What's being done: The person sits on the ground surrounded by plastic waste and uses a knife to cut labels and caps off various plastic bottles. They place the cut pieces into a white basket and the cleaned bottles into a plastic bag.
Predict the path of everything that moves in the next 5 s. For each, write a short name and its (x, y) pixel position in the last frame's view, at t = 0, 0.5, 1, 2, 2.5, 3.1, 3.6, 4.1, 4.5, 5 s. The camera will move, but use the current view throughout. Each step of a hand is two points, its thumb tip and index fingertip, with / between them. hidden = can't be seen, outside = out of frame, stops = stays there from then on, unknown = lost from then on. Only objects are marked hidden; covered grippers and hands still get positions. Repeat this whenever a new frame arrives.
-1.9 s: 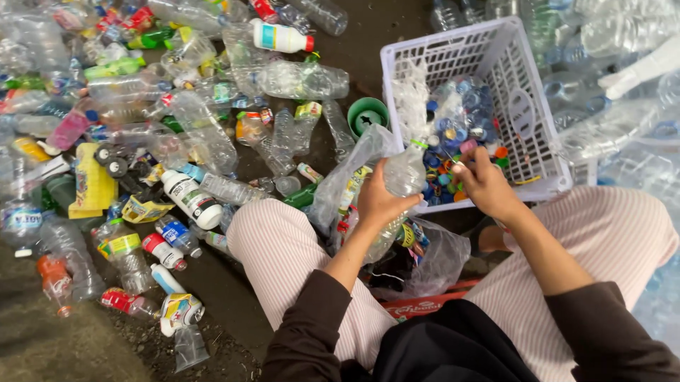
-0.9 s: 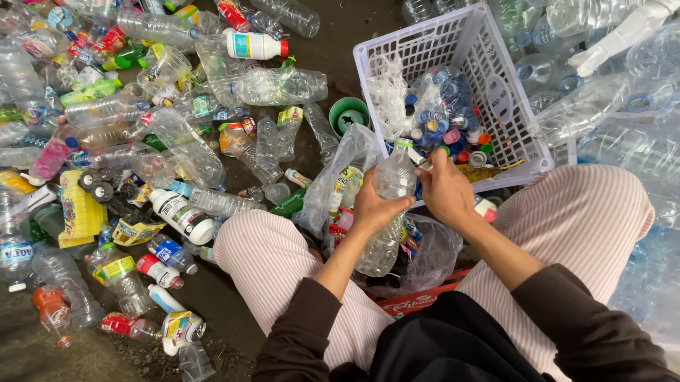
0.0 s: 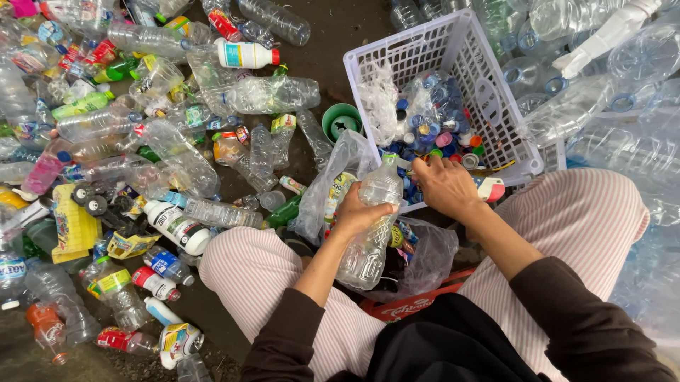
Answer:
clear plastic bottle: (373, 223) (369, 224) (361, 242) (364, 227) (364, 225) (364, 228) (373, 235) (371, 229) stops
red, white and grey utility knife: (457, 178) (454, 173) (468, 148) (433, 163) (431, 178) (463, 184) (446, 184) (439, 188) (440, 184) (452, 189)
green plastic bottle neck ring: (390, 158) (386, 160) (389, 173) (393, 160) (388, 154) (386, 156) (402, 173) (393, 159) stops
left hand: (396, 208)/(373, 187) (392, 207)/(373, 192) (386, 233)/(365, 193) (384, 225)/(369, 180) (376, 218)/(370, 181) (388, 229)/(380, 191) (392, 239)/(382, 190) (378, 224)/(376, 179) (372, 223)/(372, 179) (378, 227)/(371, 180)
right hand: (415, 175)/(427, 171) (416, 172)/(424, 166) (453, 144)/(463, 132) (416, 167)/(417, 154) (418, 180)/(423, 169) (412, 173)/(431, 164) (417, 171)/(415, 167) (424, 176)/(423, 175) (422, 177)/(425, 174) (417, 183)/(424, 177)

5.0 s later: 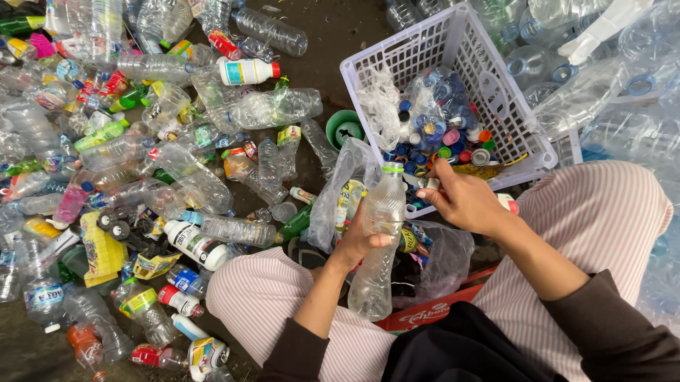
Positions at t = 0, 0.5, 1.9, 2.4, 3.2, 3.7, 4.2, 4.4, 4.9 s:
clear plastic bottle: (380, 242) (387, 239) (388, 237) (384, 238) (382, 242) (395, 240) (413, 254) (418, 251) (393, 225)
red, white and grey utility knife: (462, 195) (433, 201) (447, 185) (452, 189) (454, 189) (436, 200) (453, 213) (457, 204) (475, 198)
green plastic bottle neck ring: (393, 170) (389, 166) (397, 164) (397, 166) (404, 173) (395, 163) (409, 160) (415, 150) hidden
left hand: (389, 239)/(379, 190) (396, 234)/(380, 191) (386, 241)/(400, 198) (384, 242)/(395, 195) (387, 245)/(386, 189) (399, 245)/(399, 200) (407, 265)/(414, 204) (422, 267)/(417, 203) (394, 223)/(393, 190)
right hand: (425, 191)/(432, 184) (411, 188)/(422, 182) (435, 179)/(433, 181) (439, 184)/(437, 187) (441, 191)/(446, 186) (415, 190)/(417, 155) (431, 171)/(413, 155) (442, 156)/(426, 139) (469, 142)/(456, 140)

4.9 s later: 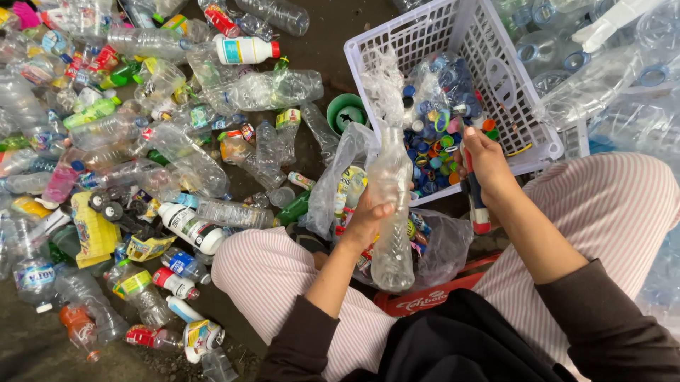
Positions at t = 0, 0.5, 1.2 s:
clear plastic bottle: (392, 210) (374, 188) (378, 126)
red, white and grey utility knife: (474, 186) (449, 200) (464, 181)
left hand: (393, 208)/(393, 174) (357, 170)/(357, 153) (346, 160)/(339, 168)
right hand: (472, 129)/(459, 126) (419, 180)/(428, 162) (441, 146)/(442, 141)

